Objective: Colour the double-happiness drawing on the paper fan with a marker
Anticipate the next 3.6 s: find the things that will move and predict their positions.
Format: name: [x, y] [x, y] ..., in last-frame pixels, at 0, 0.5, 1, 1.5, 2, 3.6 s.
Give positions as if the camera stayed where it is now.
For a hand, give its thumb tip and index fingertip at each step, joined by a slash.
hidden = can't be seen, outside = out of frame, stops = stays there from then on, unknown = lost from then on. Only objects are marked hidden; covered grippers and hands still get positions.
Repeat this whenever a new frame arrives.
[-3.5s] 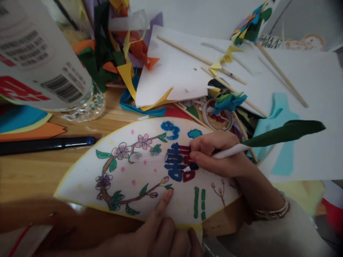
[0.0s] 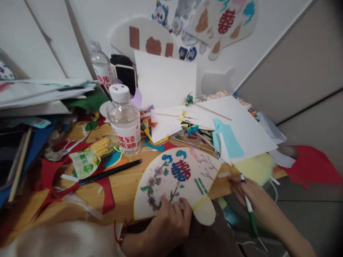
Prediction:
white marker with green leaf end: hidden [220, 171] [208, 170] stops
left hand: [181, 212]/[183, 199] [189, 213]/[193, 196] [189, 207]/[190, 198] [190, 204]/[189, 200] [191, 208]/[191, 201] [190, 210]/[190, 201]

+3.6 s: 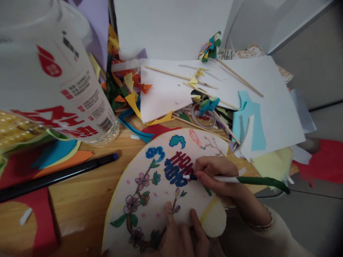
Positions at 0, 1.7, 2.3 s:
white marker with green leaf end: [235, 180] [257, 174] [239, 239]
left hand: [191, 223]/[193, 214] [191, 225]/[193, 215] [192, 242]/[200, 223]
right hand: [196, 171]/[217, 182] [219, 157]/[230, 168] [222, 221]/[236, 226]

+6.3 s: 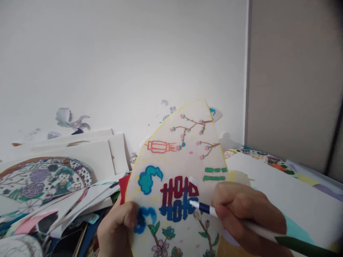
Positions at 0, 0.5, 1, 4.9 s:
paper fan with red and blue double-happiness drawing: [177, 196] [177, 197] [177, 196] [183, 189]
white marker with green leaf end: [263, 233] [265, 235] [265, 235] [257, 222]
left hand: [140, 213]/[136, 194] [144, 216]/[137, 202] [143, 207]/[137, 210] [144, 214]/[129, 219]
right hand: [220, 206]/[243, 228] [220, 205]/[242, 228] [220, 208]/[240, 231] [215, 199]/[230, 219]

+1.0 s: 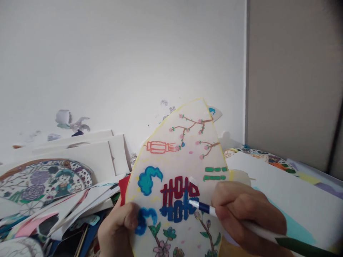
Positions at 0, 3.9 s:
paper fan with red and blue double-happiness drawing: [177, 196] [182, 189]
white marker with green leaf end: [265, 234] [256, 221]
left hand: [143, 208]/[137, 211] [143, 215]/[129, 220]
right hand: [219, 208]/[239, 231] [214, 199]/[230, 219]

